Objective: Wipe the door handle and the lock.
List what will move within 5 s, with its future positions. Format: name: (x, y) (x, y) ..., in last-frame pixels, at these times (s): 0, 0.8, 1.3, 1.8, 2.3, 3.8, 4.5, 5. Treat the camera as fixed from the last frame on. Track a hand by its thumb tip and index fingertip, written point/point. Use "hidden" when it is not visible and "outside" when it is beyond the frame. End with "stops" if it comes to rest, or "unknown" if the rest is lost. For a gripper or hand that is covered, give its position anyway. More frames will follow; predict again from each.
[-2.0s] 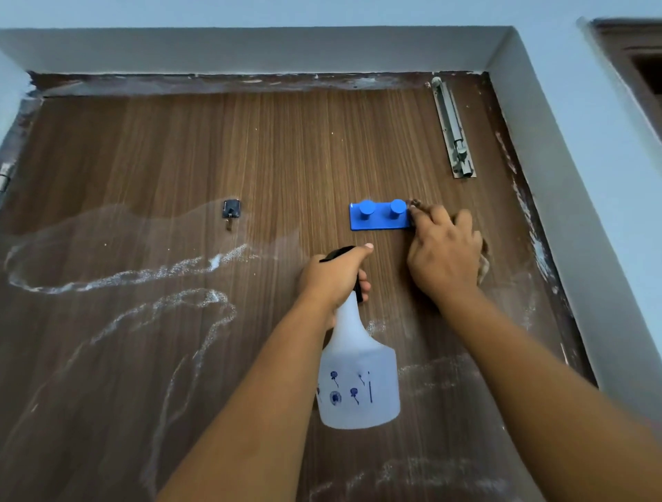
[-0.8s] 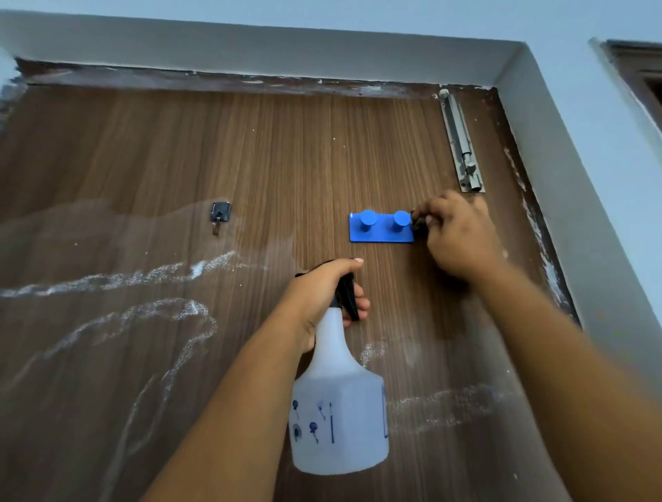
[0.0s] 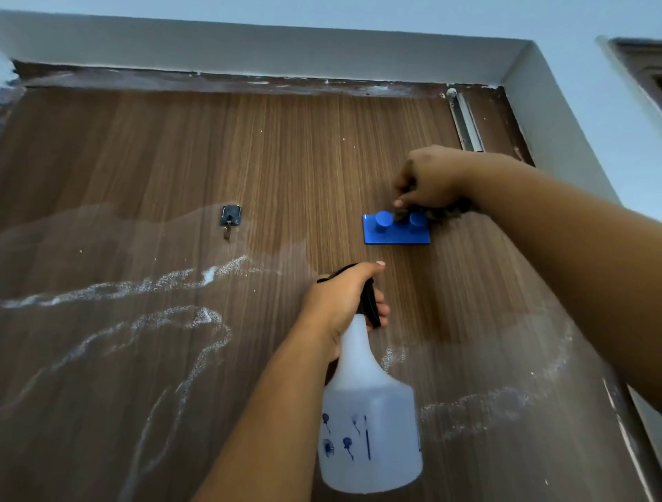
white spray bottle with black trigger: (365, 395) (361, 397) (356, 395) (389, 367) (382, 382) (381, 379) (377, 373) (376, 379)
brown patterned cleaning cloth: (440, 208) (445, 220) (450, 275) (504, 259) (426, 245) (433, 219) (435, 264) (462, 264)
left hand: (387, 265)/(386, 287) (385, 268)/(385, 293) (387, 264)/(386, 295) (422, 239)/(406, 258) (401, 253)/(395, 274) (371, 224)/(398, 262) (364, 225)/(387, 270) (385, 236)/(391, 274)
right hand: (392, 205)/(400, 206) (397, 207)/(405, 201) (432, 275)/(412, 255) (480, 256)/(478, 236) (407, 219)/(401, 206) (372, 200)/(380, 201) (390, 247)/(406, 232) (427, 251)/(439, 225)

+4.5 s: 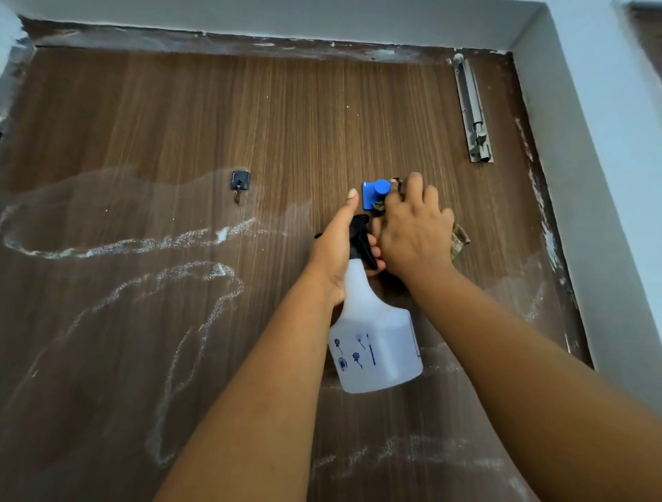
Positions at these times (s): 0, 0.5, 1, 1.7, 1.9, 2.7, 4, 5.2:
white spray bottle with black trigger: (368, 321) (367, 326) (339, 346) (298, 376) (240, 371) (138, 353) (146, 292) (192, 304)
brown patterned cleaning cloth: (426, 230) (451, 230) (422, 250) (404, 252) (395, 256) (270, 252) (335, 221) (285, 192)
left hand: (362, 192)/(381, 233) (381, 203)/(385, 237) (375, 223)/(370, 250) (331, 254)/(325, 253) (299, 239)/(284, 243) (197, 228)/(195, 246) (194, 193)/(185, 207) (209, 209)/(212, 222)
right hand: (386, 213)/(402, 200) (420, 218)/(433, 194) (386, 258)/(384, 232) (365, 253)/(365, 231) (357, 251)/(370, 223) (207, 263)/(210, 244) (305, 203)/(322, 190) (254, 184)/(239, 158)

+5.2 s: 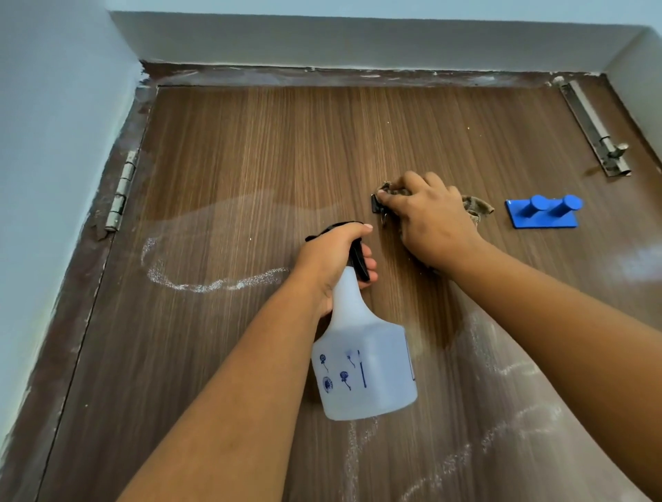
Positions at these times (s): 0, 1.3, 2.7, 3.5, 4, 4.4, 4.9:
brown patterned cleaning cloth: (434, 212) (443, 227) (434, 216) (432, 257) (421, 270) (410, 273) (392, 229)
left hand: (374, 231)/(373, 245) (372, 228)/(373, 244) (372, 228)/(375, 238) (374, 228)/(376, 241) (373, 228)/(376, 247) (368, 228)/(373, 242) (356, 207)/(371, 241)
right hand: (401, 206)/(378, 180) (409, 237)/(388, 216) (407, 190)/(394, 181) (404, 246)/(398, 221) (385, 257)/(385, 244) (376, 238)/(381, 230) (356, 206)/(366, 194)

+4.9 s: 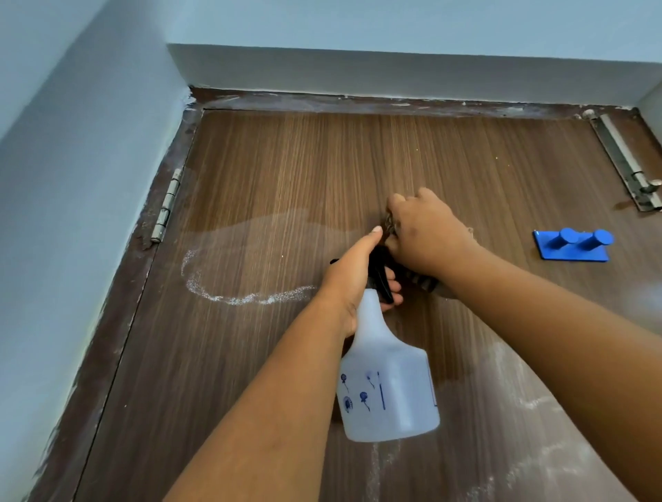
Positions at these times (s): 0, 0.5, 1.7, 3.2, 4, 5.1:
white spray bottle with black trigger: (381, 359) (279, 438) (121, 417) (126, 300) (114, 319) outside
brown patterned cleaning cloth: (419, 254) (422, 314) (281, 240) (265, 188) (239, 173) (323, 245)
left hand: (387, 232)/(399, 265) (335, 303)/(322, 310) (206, 260)/(201, 279) (183, 195)/(167, 217) (168, 205)/(156, 227) (145, 318)/(139, 347)
right hand: (384, 230)/(395, 218) (388, 278)/(382, 268) (249, 250)/(252, 245) (226, 196)/(234, 182) (182, 165)/(190, 160) (280, 232)/(298, 213)

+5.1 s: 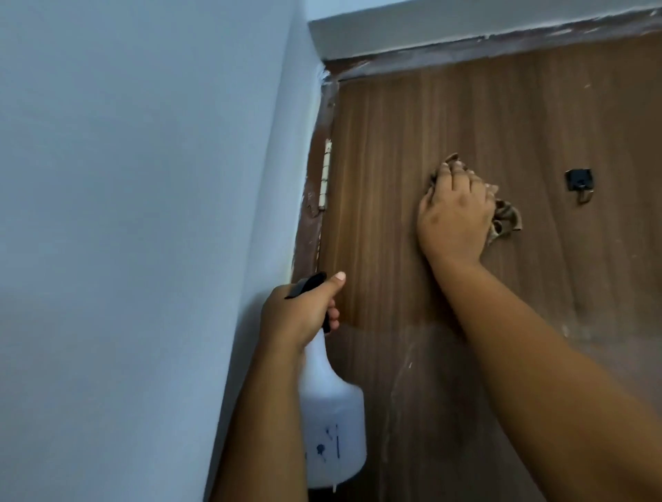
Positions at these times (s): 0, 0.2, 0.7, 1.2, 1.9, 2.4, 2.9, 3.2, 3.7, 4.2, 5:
white spray bottle with black trigger: (326, 396) (323, 402) (353, 458) (352, 480) outside outside outside (444, 464) (540, 491) (571, 501) outside
brown patterned cleaning cloth: (478, 204) (395, 230) (560, 279) (382, 361) (350, 372) outside (486, 405) outside outside outside outside
left hand: (343, 271)/(336, 294) (338, 280)/(333, 298) (371, 315)/(365, 338) (375, 327)/(374, 354) (333, 357)/(331, 392) (417, 367)/(404, 401) (456, 353)/(436, 367) (495, 327)/(475, 333) (562, 337)/(550, 358) (584, 349)/(579, 373) outside
right hand: (434, 194)/(448, 173) (351, 248)/(345, 216) (515, 272)/(520, 236) (349, 380)/(336, 356) (313, 395)/(308, 362) outside (439, 421)/(427, 378) outside (624, 351)/(613, 308) outside/(650, 372) outside

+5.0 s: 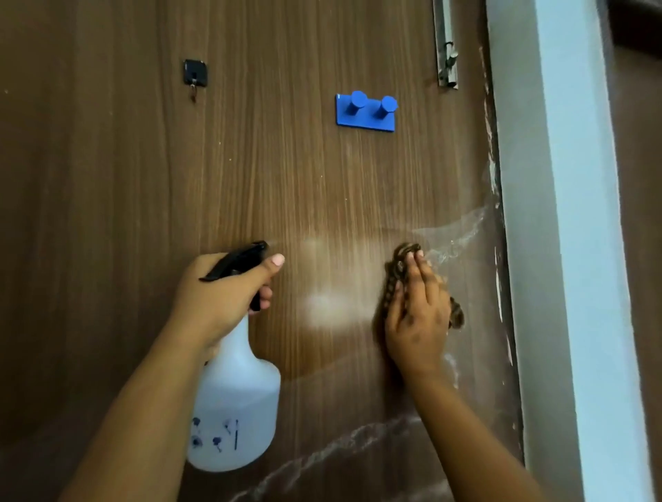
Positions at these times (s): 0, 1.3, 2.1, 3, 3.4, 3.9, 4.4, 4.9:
white spray bottle with black trigger: (235, 375) (407, 374) (297, 410) (221, 413) (261, 445) (336, 476) outside outside
brown patterned cleaning cloth: (416, 288) (483, 220) (417, 208) (341, 261) (482, 273) (466, 312) (466, 354) (455, 448)
left hand: (280, 255)/(275, 263) (432, 251)/(417, 274) (315, 277)/(307, 294) (259, 280)/(259, 306) (285, 310)/(283, 340) (361, 339)/(349, 372) (387, 414)/(378, 429) (422, 469)/(405, 481)
right hand: (402, 286)/(411, 261) (454, 217)/(454, 187) (390, 195)/(398, 176) (310, 265)/(320, 239) (464, 261)/(467, 235) (446, 316)/(446, 280) (448, 362)/(466, 322) (439, 494)/(409, 474)

